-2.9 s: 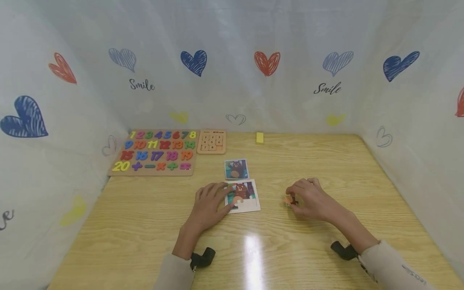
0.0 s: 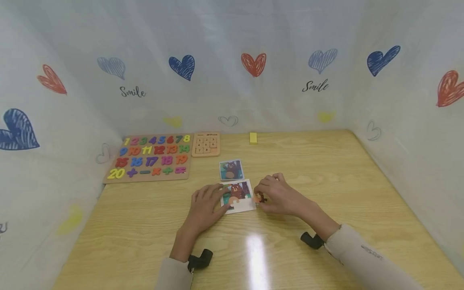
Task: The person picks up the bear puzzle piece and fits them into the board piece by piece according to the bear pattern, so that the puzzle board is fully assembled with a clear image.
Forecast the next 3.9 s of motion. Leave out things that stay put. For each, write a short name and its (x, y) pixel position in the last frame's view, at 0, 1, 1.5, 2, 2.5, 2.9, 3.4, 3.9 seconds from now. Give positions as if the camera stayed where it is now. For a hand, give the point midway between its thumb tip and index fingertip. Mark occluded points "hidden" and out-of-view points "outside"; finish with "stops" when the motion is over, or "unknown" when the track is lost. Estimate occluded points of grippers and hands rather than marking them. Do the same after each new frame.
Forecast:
orange and brown puzzle piece: (260, 198) (248, 200) (242, 201) stops
right hand: (257, 202) (244, 203) (240, 205) (235, 207) (235, 208) (236, 206) (238, 209) (268, 201)

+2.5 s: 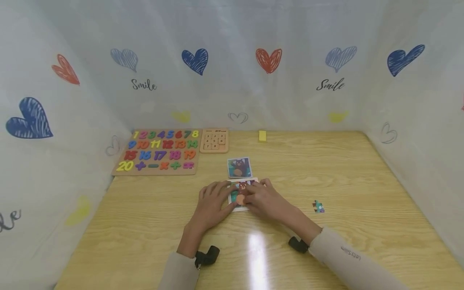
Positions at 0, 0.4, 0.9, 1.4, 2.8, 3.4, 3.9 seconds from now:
teal and purple puzzle piece: (318, 206) (318, 206) (318, 206) hidden (319, 207) (308, 199) (299, 195)
right hand: (243, 207) (244, 205) (246, 208) (278, 201) (318, 210) (308, 203) (298, 198)

